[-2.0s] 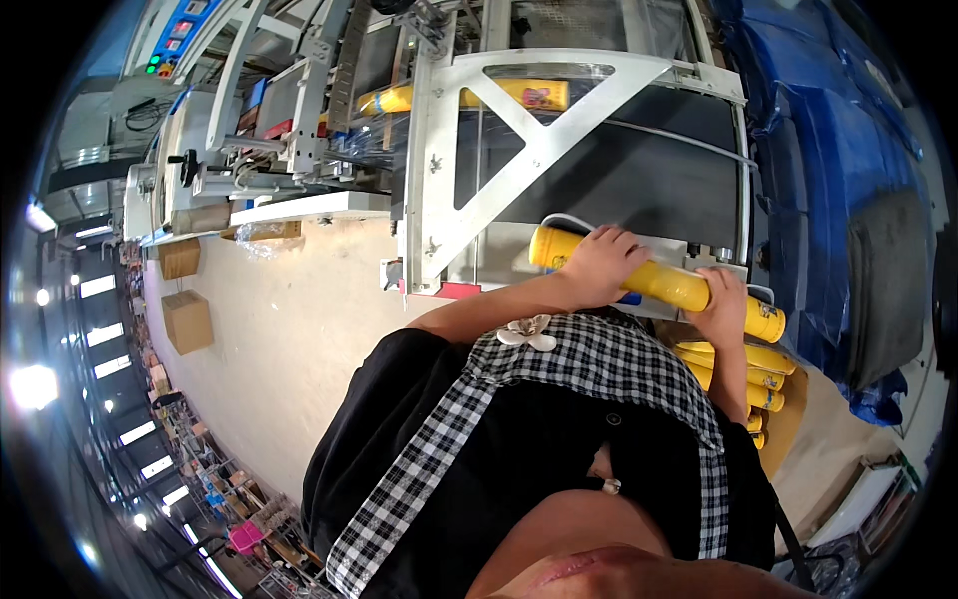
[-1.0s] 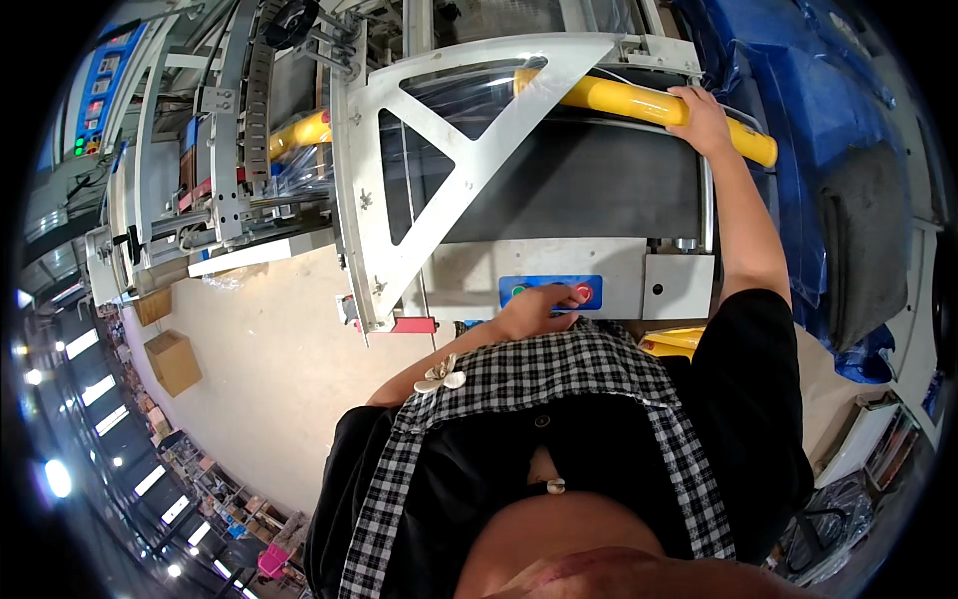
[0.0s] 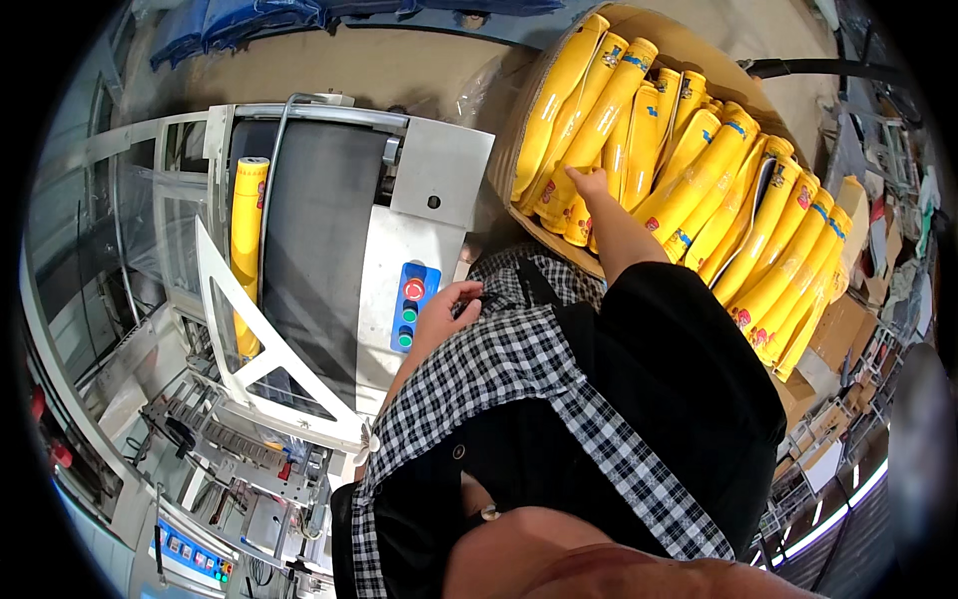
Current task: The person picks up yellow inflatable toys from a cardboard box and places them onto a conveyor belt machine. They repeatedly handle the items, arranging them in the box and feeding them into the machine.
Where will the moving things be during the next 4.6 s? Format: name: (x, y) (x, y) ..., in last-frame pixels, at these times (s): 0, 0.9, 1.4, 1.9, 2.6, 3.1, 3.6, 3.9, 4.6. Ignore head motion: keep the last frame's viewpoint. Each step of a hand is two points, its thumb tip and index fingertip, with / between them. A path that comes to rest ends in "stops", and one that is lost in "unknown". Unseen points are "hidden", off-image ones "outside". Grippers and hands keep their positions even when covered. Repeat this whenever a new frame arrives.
yellow rolled toy: (597, 127) (384, 186) (332, 374) (320, 279) (252, 181) (237, 213) (217, 261) stops
left hand: (478, 304)/(477, 286) (463, 273)/(399, 214) (427, 285)/(406, 257) (481, 278)/(485, 255) (481, 283)/(476, 258) (484, 290)/(482, 268) (493, 298)/(490, 273) (485, 302)/(483, 274) (496, 341)/(494, 315)
right hand: (563, 166)/(586, 168) (476, 252)/(446, 218) (451, 275)/(408, 245) (440, 178)/(417, 154) (360, 79)/(321, 73) (317, 126)/(281, 125) (554, 58)/(562, 56) (570, 156)/(586, 162) (548, 121)/(580, 127)

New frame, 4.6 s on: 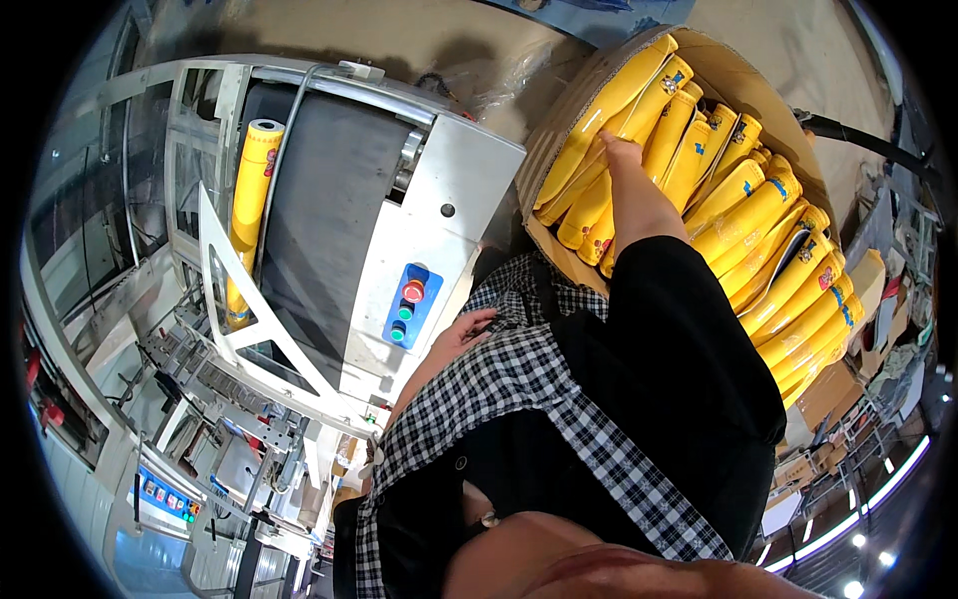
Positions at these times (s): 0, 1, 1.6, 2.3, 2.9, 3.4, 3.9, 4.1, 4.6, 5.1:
yellow rolled toy: (629, 132) (353, 285) (349, 209) (282, 142) (224, 250) stops
yellow rolled toy: (599, 115) (599, 115) (599, 115) (599, 115) (599, 115) (599, 115) (611, 126) (592, 178) (399, 304) (256, 422)
left hand: (491, 336)/(495, 311) (426, 325)/(395, 246) (420, 296)/(440, 266) (473, 306)/(484, 279) (485, 317)/(498, 288) (496, 323)/(508, 295) (479, 334)/(489, 310) (480, 331)/(487, 306) (437, 281)/(387, 225) (350, 285)/(312, 248)
right hand: (600, 133)/(629, 147) (468, 187)/(421, 140) (444, 131)/(416, 108) (379, 60)/(341, 50) (507, 67)/(506, 56) (601, 163)/(616, 172) (595, 134)/(605, 139) (628, 140)/(618, 139) (514, 119)/(482, 127) (321, 324)/(353, 338)

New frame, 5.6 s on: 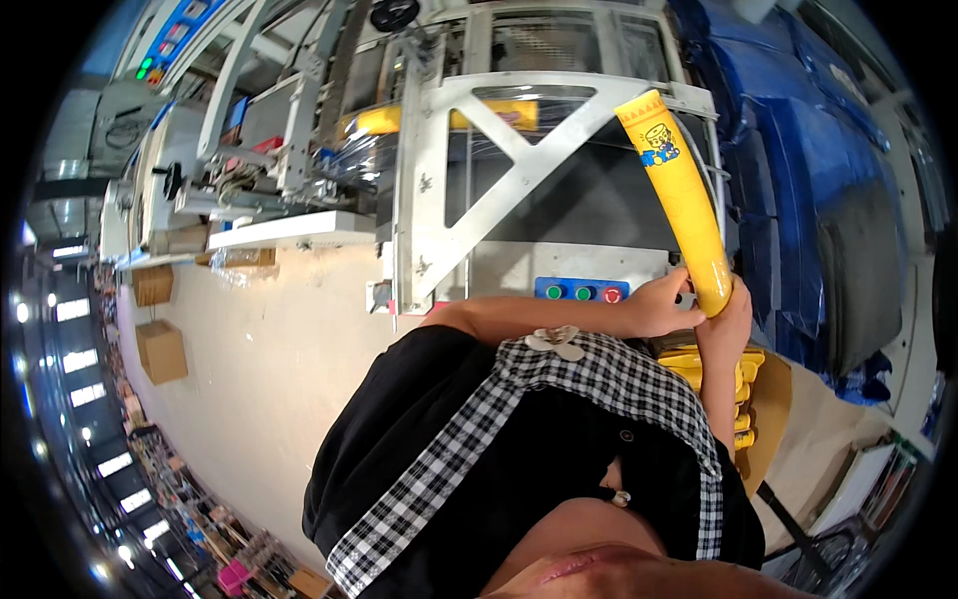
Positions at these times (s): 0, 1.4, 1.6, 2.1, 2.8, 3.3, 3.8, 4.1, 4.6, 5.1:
yellow rolled toy: (700, 247) (723, 154) stops
yellow rolled toy: (744, 477) (744, 477) (744, 477) (752, 451) (831, 398) (767, 212) (703, 217) (744, 163) (729, 116) (704, 124)
left hand: (703, 315)/(704, 282) (621, 342)/(630, 326) (628, 354)/(638, 338) (626, 348)/(633, 337) (693, 282)/(692, 281) (700, 269)/(701, 235) (658, 272)/(656, 244) (628, 297)/(633, 281) (634, 310)/(637, 299) (639, 327)/(642, 315)
right hand: (700, 303)/(730, 273) (752, 344)/(762, 350) (702, 407)/(698, 432) (692, 409)/(695, 440) (749, 372)/(750, 356) (673, 306)/(695, 277) (670, 278)/(683, 244) (730, 213)/(743, 184) (731, 154)/(730, 123) (731, 161)/(742, 139)

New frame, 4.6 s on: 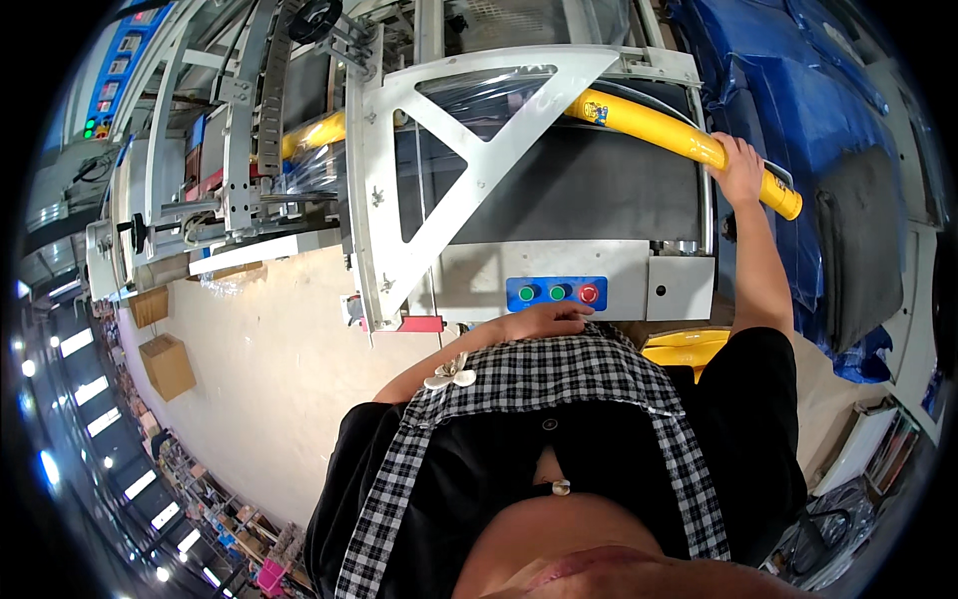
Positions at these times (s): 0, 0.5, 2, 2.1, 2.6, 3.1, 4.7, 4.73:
yellow rolled toy: (692, 144) (655, 154) stops
yellow rolled toy: hidden hidden (711, 437) (710, 417) (673, 260) (613, 299) (500, 129) (500, 129)
left hand: (583, 325)/(590, 313) (586, 342)/(595, 328) (574, 343)/(583, 337) (583, 342)/(593, 333) (605, 321)/(616, 262) (537, 337)/(572, 296) (604, 394)/(622, 384) (603, 395)/(621, 386)
right hand: (713, 168)/(716, 136) (710, 177)/(726, 155) (674, 423)/(676, 438) (688, 402)/(679, 405) (654, 280)/(693, 264) (646, 294)/(640, 251) (710, 234)/(712, 226) (710, 239)/(712, 231)

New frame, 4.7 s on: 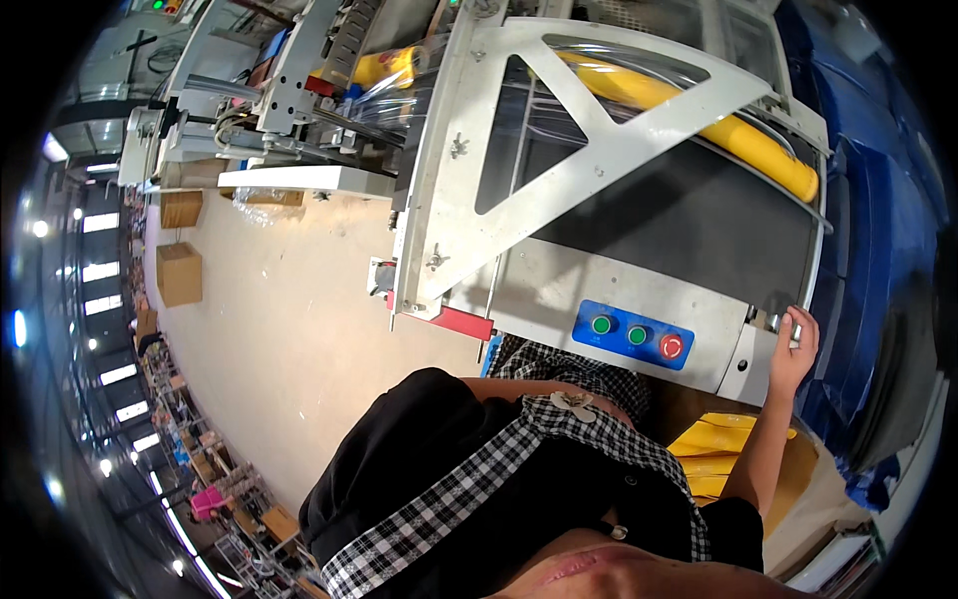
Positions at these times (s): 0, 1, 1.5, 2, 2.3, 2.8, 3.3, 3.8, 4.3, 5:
yellow rolled toy: hidden hidden (659, 592) outside outside outside (875, 509) (900, 333) (838, 351) (838, 351)
left hand: (623, 435)/(640, 434) (579, 489)/(599, 475) (569, 496)/(593, 487) (612, 549)/(678, 518) (627, 562)/(684, 538) (589, 576)/(625, 564) (586, 499)/(608, 481) (566, 497)/(590, 484) (561, 501)/(581, 490) (609, 522)/(623, 509)
right hand: (790, 318)/(793, 312) (664, 595)/outside outside (706, 597)/(724, 586) (707, 598)/(758, 572) outside/(687, 570) unknown

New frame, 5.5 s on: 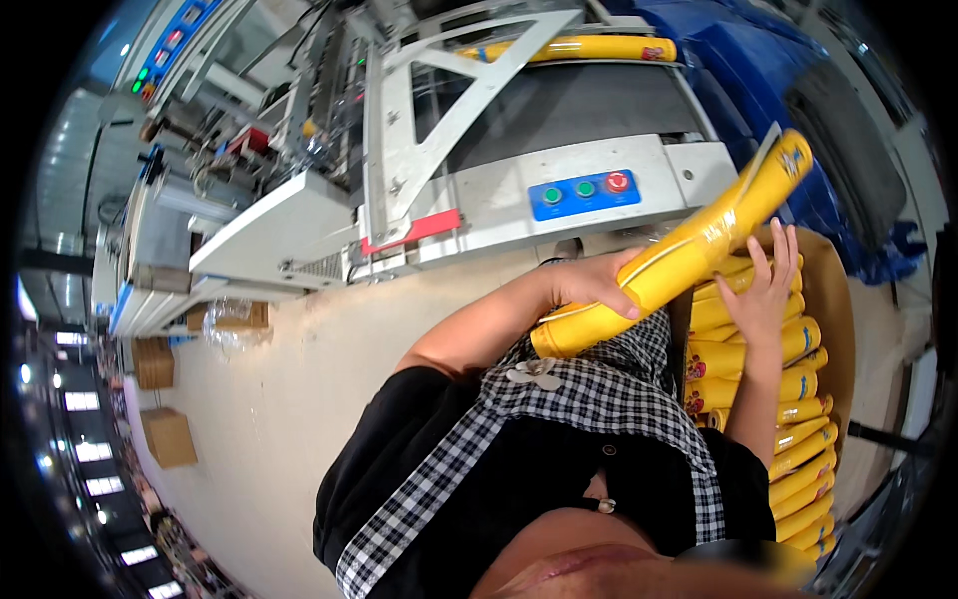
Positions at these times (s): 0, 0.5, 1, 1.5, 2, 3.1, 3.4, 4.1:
yellow rolled toy: (689, 252) (697, 254) (745, 87) (708, 31) (649, 28) (523, 43) stops
left hand: (640, 323)/(667, 268) (602, 262)/(638, 295) (590, 341)/(588, 329) (591, 360)/(590, 348) (593, 367)/(592, 357) (589, 356)/(587, 347) (582, 346)/(581, 336) (575, 340)/(575, 329)
right hand: (721, 269)/(757, 231) (748, 273)/(752, 237) (775, 186)/(791, 159) (759, 127)/(764, 98) (714, 102)/(713, 72) (773, 419)/(797, 420) (718, 432)/(742, 429) (760, 430)/(757, 438)

